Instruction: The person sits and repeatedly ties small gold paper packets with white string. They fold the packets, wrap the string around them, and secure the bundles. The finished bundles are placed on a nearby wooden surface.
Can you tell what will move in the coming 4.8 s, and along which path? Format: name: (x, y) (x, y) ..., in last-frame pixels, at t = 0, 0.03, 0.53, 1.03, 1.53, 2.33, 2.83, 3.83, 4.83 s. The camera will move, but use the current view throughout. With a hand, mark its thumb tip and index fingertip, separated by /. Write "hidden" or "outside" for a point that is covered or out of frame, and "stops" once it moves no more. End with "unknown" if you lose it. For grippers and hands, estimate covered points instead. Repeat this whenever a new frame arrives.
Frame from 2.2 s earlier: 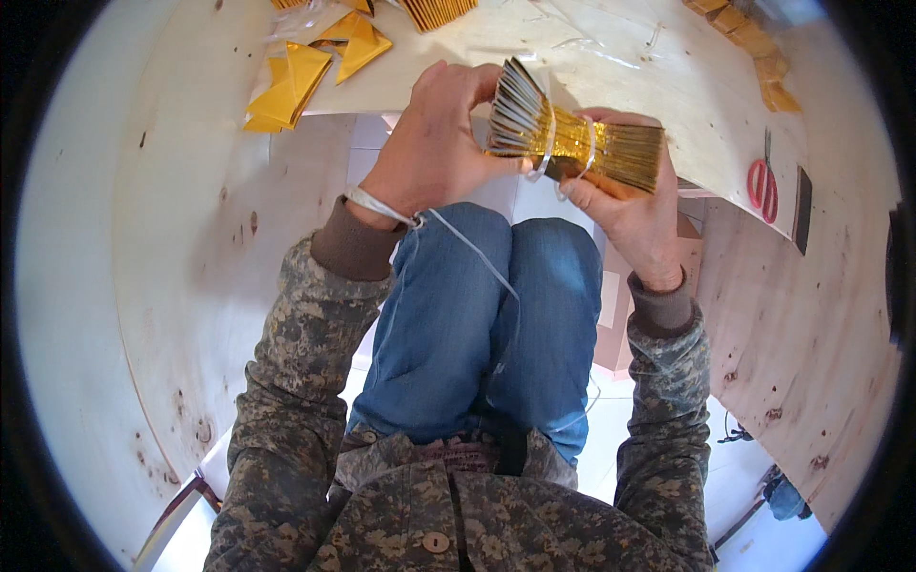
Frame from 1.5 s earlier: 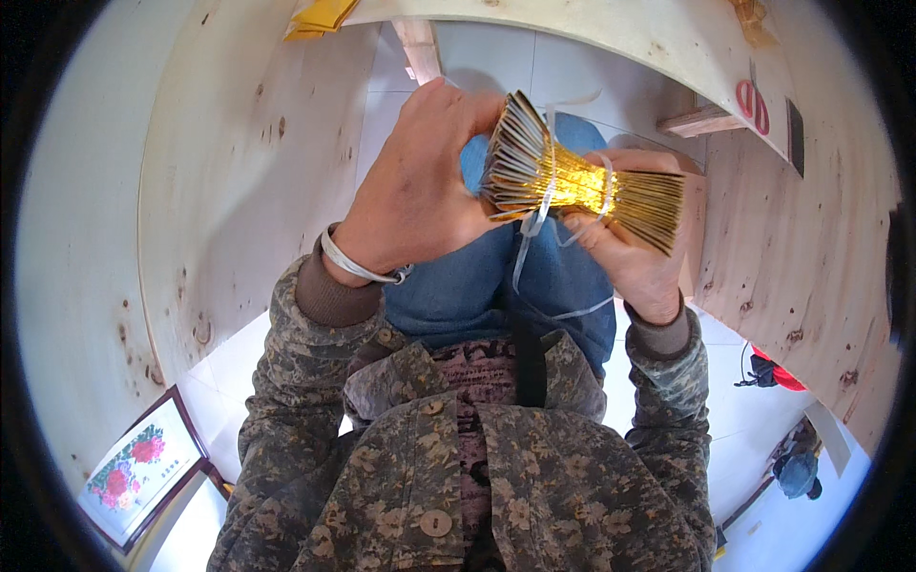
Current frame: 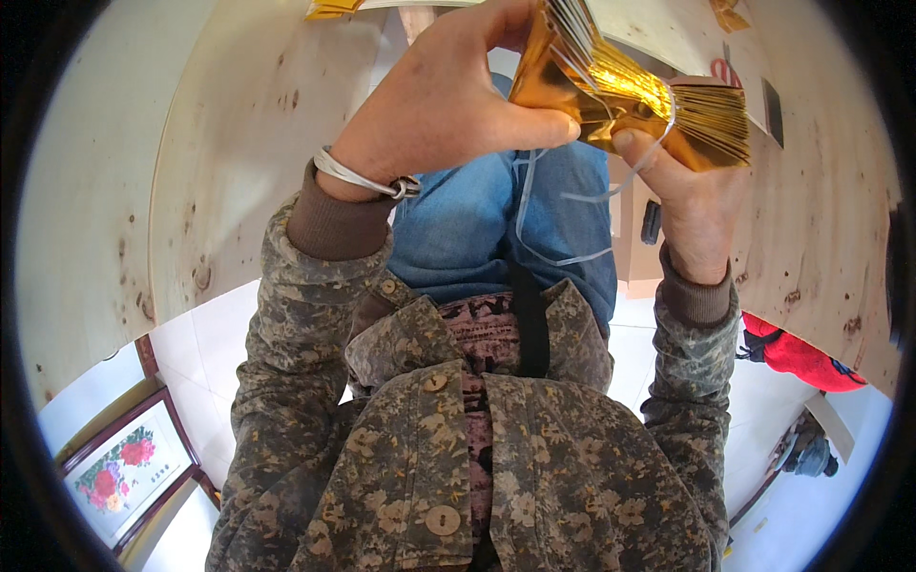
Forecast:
bundle of folded gold paper packets: (624, 94) (625, 95) (636, 103) (640, 110) (661, 111) (688, 99) (696, 101) (670, 146) (617, 163)
white plastic string: (608, 154) (609, 155) (632, 174) (639, 183) (649, 183) (628, 144) (621, 156) (699, 158) (618, 149)
left hand: (551, 130)/(548, 61) (552, 130)/(552, 62) (580, 145)/(582, 71) (600, 144)/(604, 43) (646, 153)/(636, 18) (614, 156)/(604, 166) (591, 183)/(582, 185) (643, 73)/(662, 75) outside
right hand: (617, 133)/(641, 91) (619, 134)/(642, 92) (626, 138)/(654, 98) (614, 158)/(637, 112) (641, 141)/(662, 101) (674, 125)/(690, 100) (679, 128)/(697, 101) (638, 201)/(663, 136) (608, 196)/(639, 151)

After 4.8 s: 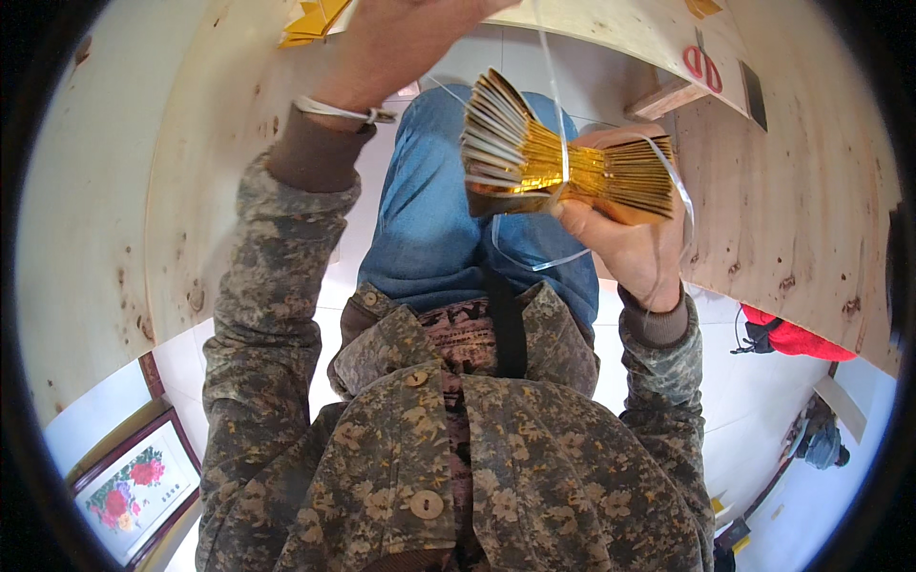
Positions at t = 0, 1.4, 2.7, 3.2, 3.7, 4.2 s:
bundle of folded gold paper packets: (567, 164) (666, 93) (590, 181) (623, 105) (615, 107) (607, 103)
white plastic string: (564, 150) (539, 163) (600, 128) (601, 137) (601, 136) (597, 129)
left hand: (522, 0)/outside (451, 203)/(457, 207) (577, 37)/(584, 38) (576, 160)/(570, 123) (572, 160)/(574, 122) (564, 147)/(577, 126)
right hand: (560, 198)/(590, 149) (643, 125)/(671, 96) (570, 220)/(624, 159) (596, 143)/(626, 94) (592, 142)/(609, 113) (589, 137)/(610, 112)

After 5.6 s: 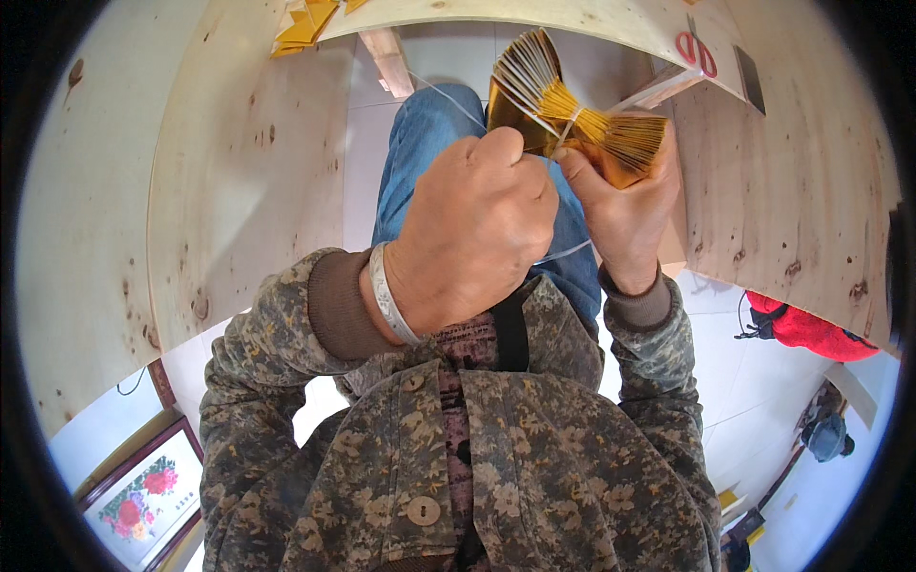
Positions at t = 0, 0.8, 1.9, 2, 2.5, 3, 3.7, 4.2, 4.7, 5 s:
bundle of folded gold paper packets: (575, 122) (545, 196) (589, 138) (584, 147) (581, 164) (575, 188) (563, 191) (556, 183) stops
white plastic string: (565, 133) (551, 186) (574, 145) (571, 150) (578, 142) (569, 169) (557, 251) (557, 253) (547, 171) (550, 174)
left hand: (519, 216)/(530, 206) (558, 107)/(552, 104) (544, 159)/(551, 149) (549, 167)/(550, 159) (540, 170)/(556, 149) (548, 170)/(566, 145) (548, 178)/(559, 165) (545, 199)/(559, 171) (532, 209)/(545, 191) (537, 207)/(551, 193)
right hand: (566, 144)/(609, 127) (547, 221)/(580, 177) (564, 166)/(596, 134) (562, 173)/(590, 141) (552, 187)/(573, 154) (544, 205)/(562, 177) (557, 179)/(558, 177) (578, 168)/(563, 173) (574, 167)/(560, 177) (583, 171)/(578, 186)

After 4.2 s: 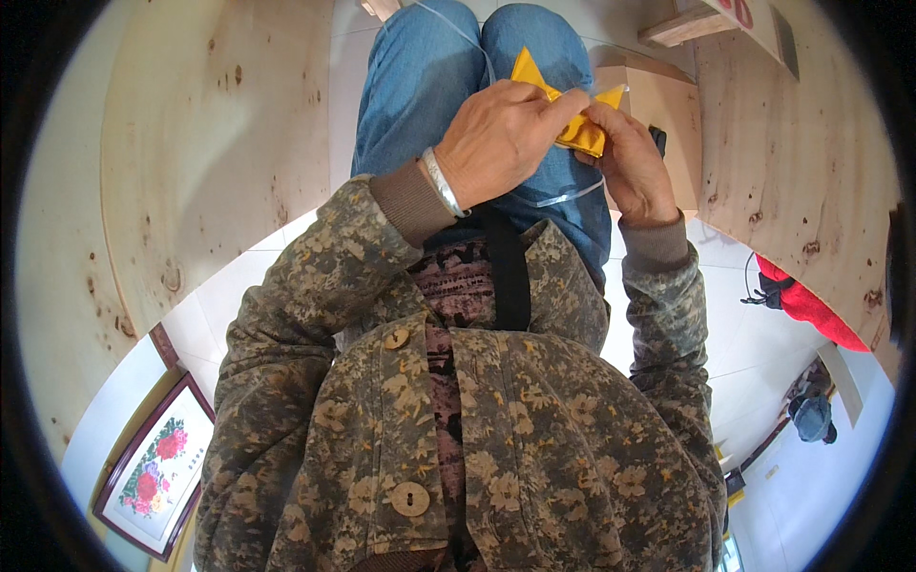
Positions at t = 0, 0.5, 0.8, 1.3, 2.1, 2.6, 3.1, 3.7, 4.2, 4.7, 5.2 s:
white plastic string: (565, 197) (557, 100) (561, 104) (565, 104) (564, 113) (558, 118) (552, 117) (550, 121) (550, 116) (553, 111) (547, 108)
left hand: (554, 133)/(572, 101) (538, 143)/(554, 124) (544, 141)/(561, 126) (533, 138)/(552, 133) (552, 129)/(552, 113) (552, 109)/(550, 102) (541, 101)/(541, 103) (540, 104)/(538, 102) (541, 104)/(541, 100) (542, 101)/(539, 97) (521, 87)/(521, 74)
right hand: (595, 99)/(575, 104) (590, 98)/(571, 108) (600, 104)/(593, 120) (542, 210)/(543, 194) (588, 135)/(595, 138) (587, 139)/(574, 122) (585, 142)/(563, 120) (582, 144)/(561, 120) (578, 147)/(555, 119) (577, 146)/(552, 114) (581, 148)/(555, 124)

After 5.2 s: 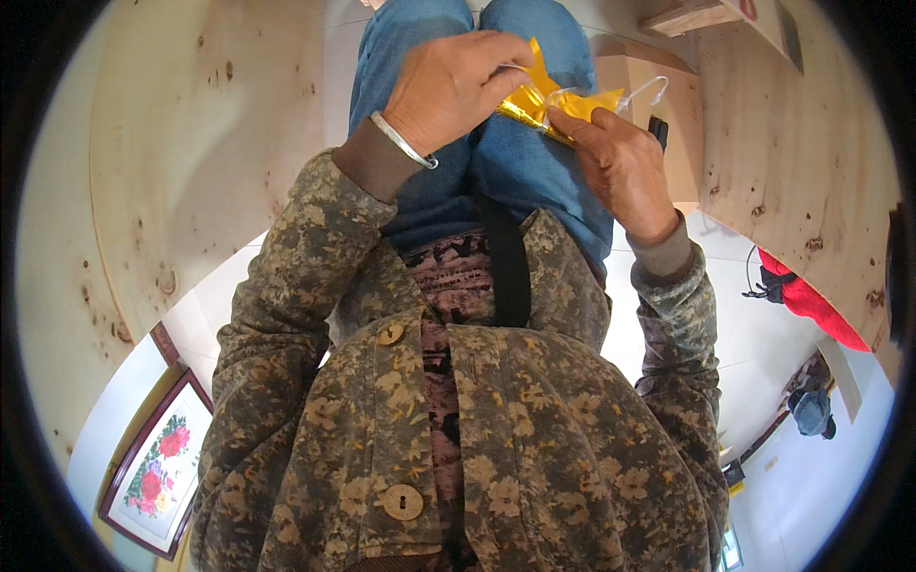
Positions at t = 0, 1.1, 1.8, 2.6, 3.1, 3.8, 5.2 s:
white plastic string: (547, 99) (547, 102) (549, 106) (549, 108) (548, 109) (548, 113) (552, 116)
left hand: (520, 77)/(520, 63) (518, 78)/(498, 74) (511, 86)/(493, 84) (509, 87)/(495, 80) (499, 79)/(497, 85) (498, 85)/(492, 86) (500, 91)/(498, 93)
right hand: (582, 140)/(556, 115) (579, 140)/(558, 114) (589, 132)/(597, 126) (599, 133)/(600, 142) (602, 134)/(599, 141) (602, 136)/(592, 123) (609, 141)/(590, 130)

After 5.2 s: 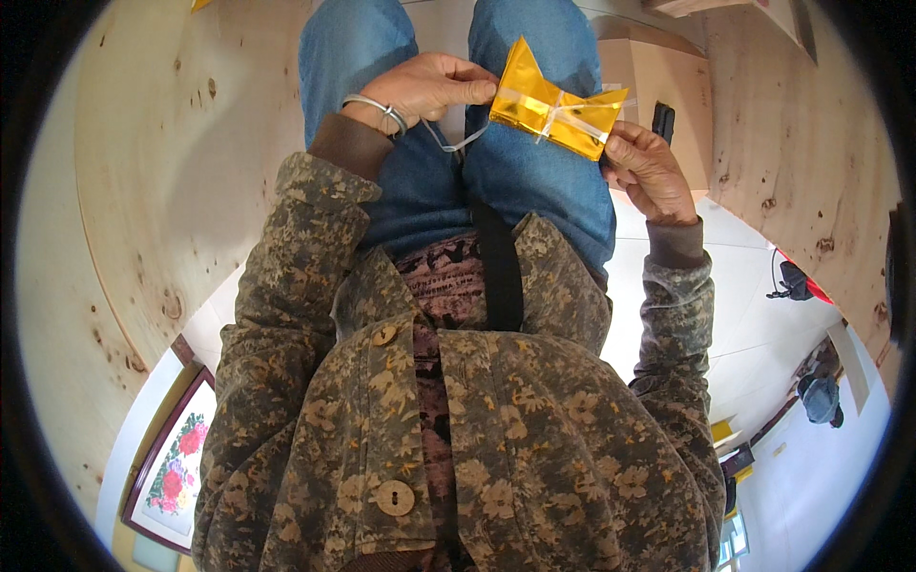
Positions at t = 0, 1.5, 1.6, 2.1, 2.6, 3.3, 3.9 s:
bundle of folded gold paper packets: (554, 112) (562, 135) (562, 125) (543, 108) (545, 108) (540, 98) (544, 105)
white plastic string: (551, 113) (570, 123) (564, 117) (558, 95) (551, 79) (545, 80) (556, 94)
left hand: (494, 88)/(493, 88) (495, 89)/(522, 84) (492, 88)/(520, 85) (495, 65)/(514, 57) (508, 63)/(525, 55) (518, 51)/(527, 41) (540, 83)/(553, 56)
right hand: (612, 140)/(592, 126) (623, 184)/(621, 155) (619, 187)/(608, 159) (575, 170)/(573, 170) (561, 155)/(562, 161) (556, 153)/(548, 144) (555, 149)/(546, 143)

